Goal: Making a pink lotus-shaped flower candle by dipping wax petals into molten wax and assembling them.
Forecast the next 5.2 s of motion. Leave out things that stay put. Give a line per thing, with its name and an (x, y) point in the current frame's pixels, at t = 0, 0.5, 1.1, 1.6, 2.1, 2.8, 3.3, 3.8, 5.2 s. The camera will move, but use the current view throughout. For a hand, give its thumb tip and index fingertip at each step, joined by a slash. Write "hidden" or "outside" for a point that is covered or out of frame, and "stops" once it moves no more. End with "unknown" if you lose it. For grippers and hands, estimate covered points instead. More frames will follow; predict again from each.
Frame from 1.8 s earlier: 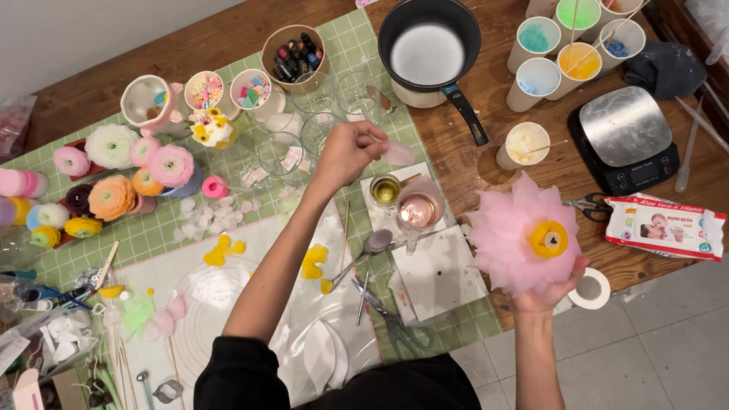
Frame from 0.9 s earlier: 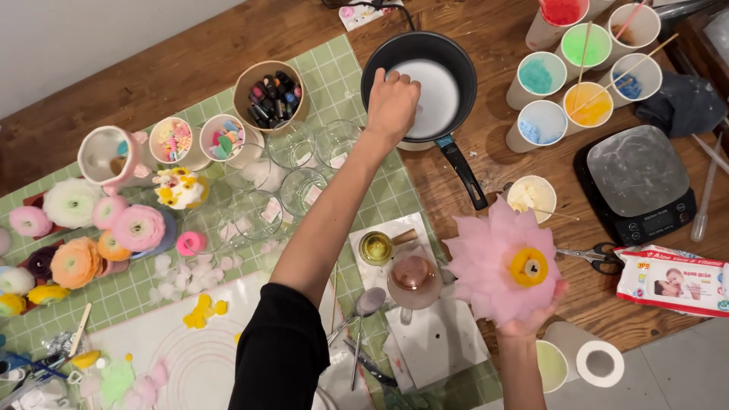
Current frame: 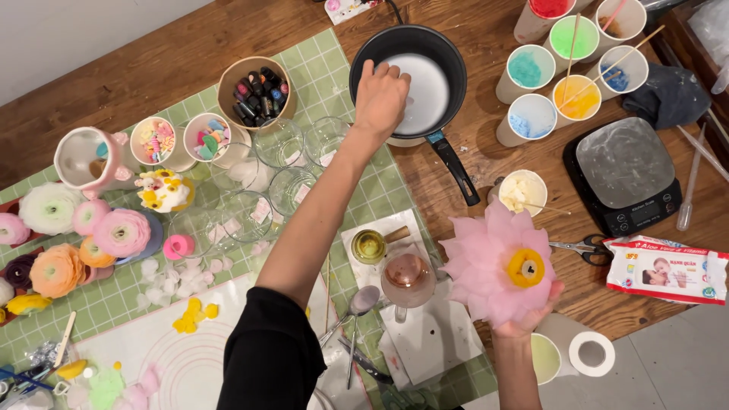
pink wax lotus flower with yellow base: (499, 264) (493, 261) (454, 277) (444, 309) (459, 319) (442, 321) (429, 325) stops
thin pink wax petal: (406, 118) (405, 124) (367, 180) (354, 371) (341, 402) outside outside outside outside
left hand: (397, 99)/(401, 94) (394, 117)/(398, 116) (344, 180)/(351, 170) (326, 379)/(328, 370) (320, 404)/(320, 399) outside outside outside outside
right hand: (562, 286)/(533, 239) (559, 284)/(528, 236) (536, 290)/(476, 241) (526, 359)/(480, 273) (532, 400)/(503, 288) (527, 359)/(467, 284) (498, 340)/(441, 288) (487, 340)/(434, 290) (491, 342)/(438, 289)

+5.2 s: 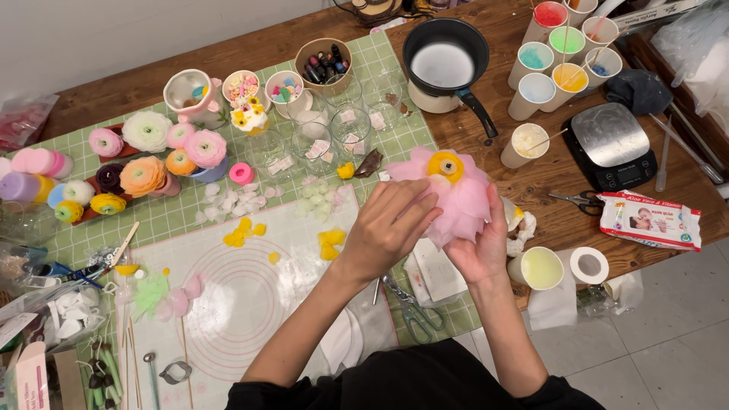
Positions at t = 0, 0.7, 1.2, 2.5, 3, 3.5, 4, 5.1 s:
pink wax lotus flower with yellow base: (444, 195) (444, 196) (439, 204) (434, 202) (434, 202) (430, 205) stops
left hand: (437, 214)/(432, 194) (422, 210)/(431, 189) (430, 201)/(434, 186) (427, 198)/(421, 188) (425, 199)/(418, 189) (422, 197)/(423, 184) (420, 202)/(421, 187) (421, 205)/(408, 189)
right hand: (495, 185)/(455, 169) (492, 186)/(450, 172) (489, 190)/(449, 179) (478, 192)/(448, 181) (477, 193)/(448, 181) (479, 190)/(440, 180) (476, 191)/(438, 181) (469, 189)/(436, 181)

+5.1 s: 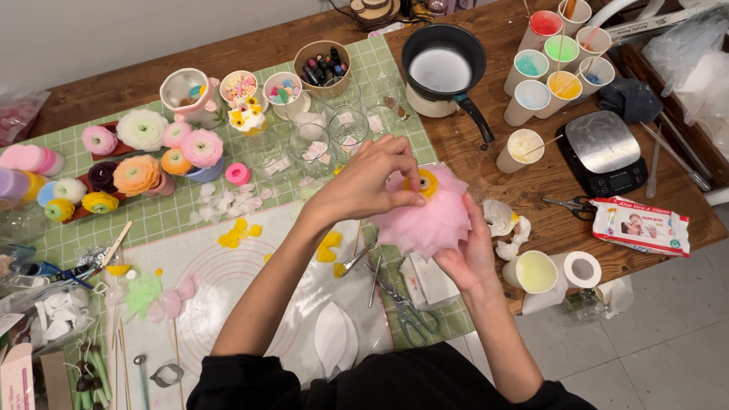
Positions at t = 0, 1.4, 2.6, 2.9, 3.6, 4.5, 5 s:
pink wax lotus flower with yellow base: (424, 211) (434, 213) (431, 213) (432, 216) (437, 207) (444, 201) (437, 218)
left hand: (422, 210)/(409, 193) (422, 215)/(430, 195) (418, 207)/(435, 199) (422, 211)/(438, 201) (431, 204)/(418, 188) (428, 210)/(416, 191) (425, 219)/(426, 200)
right hand: (468, 195)/(435, 186) (485, 199)/(445, 183) (484, 198)/(442, 183) (482, 199)/(439, 184) (486, 201)/(455, 185) (491, 201)/(460, 184) (488, 199)/(442, 186)

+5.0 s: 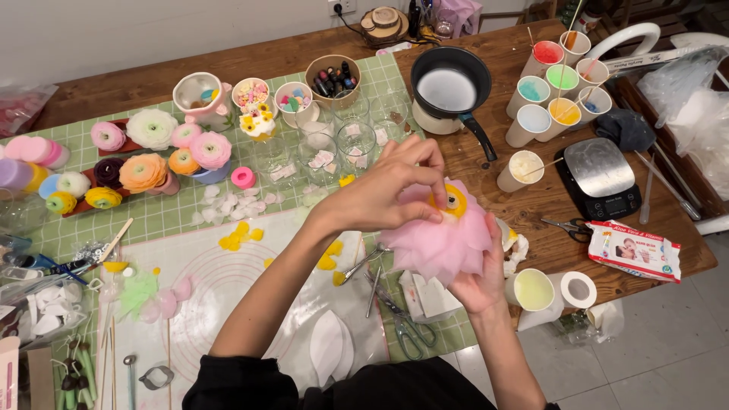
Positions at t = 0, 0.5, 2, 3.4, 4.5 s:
pink wax lotus flower with yellow base: (441, 231) (439, 234) (448, 225) (442, 223) (523, 253)
thin pink wax petal: hidden hidden hidden (181, 311) (391, 194)
left hand: (433, 229)/(435, 211) (435, 228)/(437, 214) (432, 190)/(441, 167) (172, 314)/(168, 318) (392, 189)/(391, 185)
right hand: (492, 215)/(447, 200) (490, 215)/(446, 203) (489, 230)/(458, 201) (482, 230)/(436, 209) (578, 265)/(529, 224)

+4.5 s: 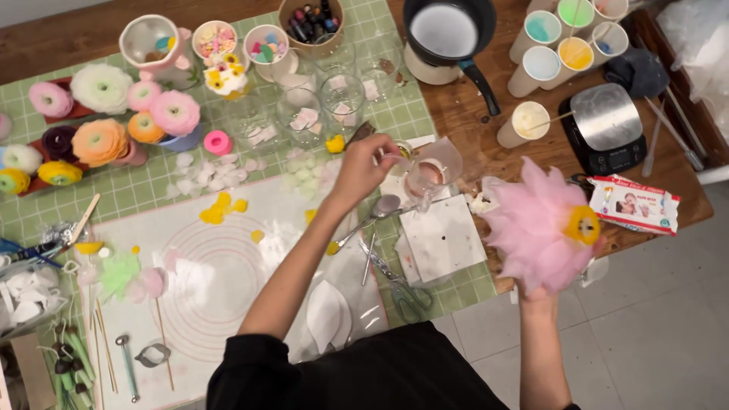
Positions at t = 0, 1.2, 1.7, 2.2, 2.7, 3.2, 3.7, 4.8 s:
pink wax lotus flower with yellow base: (540, 225) (530, 213) (507, 211) (501, 213) (503, 215) (506, 214) (504, 205) (491, 193)
thin pink wax petal: (394, 163) (445, 64) (442, 47) hidden hidden hidden (439, 40) (526, 146)
left hand: (395, 157)/(395, 153) (434, 56)/(433, 51) (442, 44)/(438, 43) (429, 55)/(430, 57) (426, 62)/(428, 63) (424, 62)/(427, 64) (432, 38)/(437, 38) (509, 151)/(504, 145)
right hand: (600, 238)/(548, 193) (587, 219)/(548, 192) (555, 214)/(525, 191) (550, 214)/(523, 191) (553, 218)/(525, 193) (557, 218)/(526, 194) (555, 207)/(523, 183) (541, 168)/(501, 153)

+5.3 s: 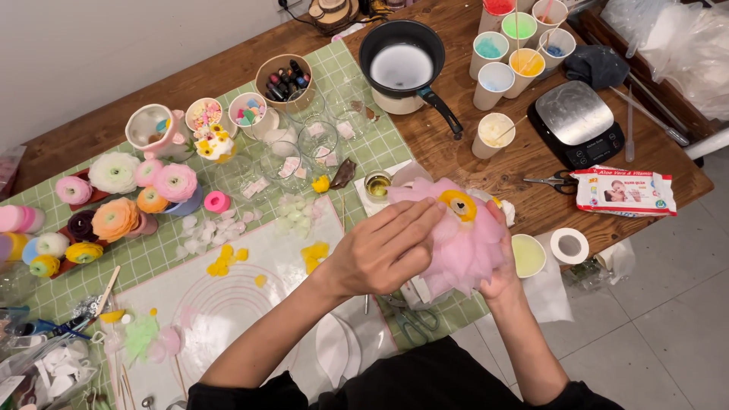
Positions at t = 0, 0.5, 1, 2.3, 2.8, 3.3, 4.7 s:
pink wax lotus flower with yellow base: (452, 236) (455, 232) (455, 229) (456, 237) (442, 260) (433, 256) (432, 257)
left hand: (426, 249)/(403, 247) (424, 251)/(415, 243) (420, 258)/(437, 228) (425, 252)/(438, 231) (436, 258)/(447, 237) (430, 247)/(432, 234) (418, 243)/(432, 232)
right hand: (491, 201)/(449, 197) (495, 198)/(449, 194) (496, 198)/(452, 192) (502, 205)/(456, 197) (485, 213)/(441, 205) (477, 215)/(439, 211) (474, 216)/(434, 211)

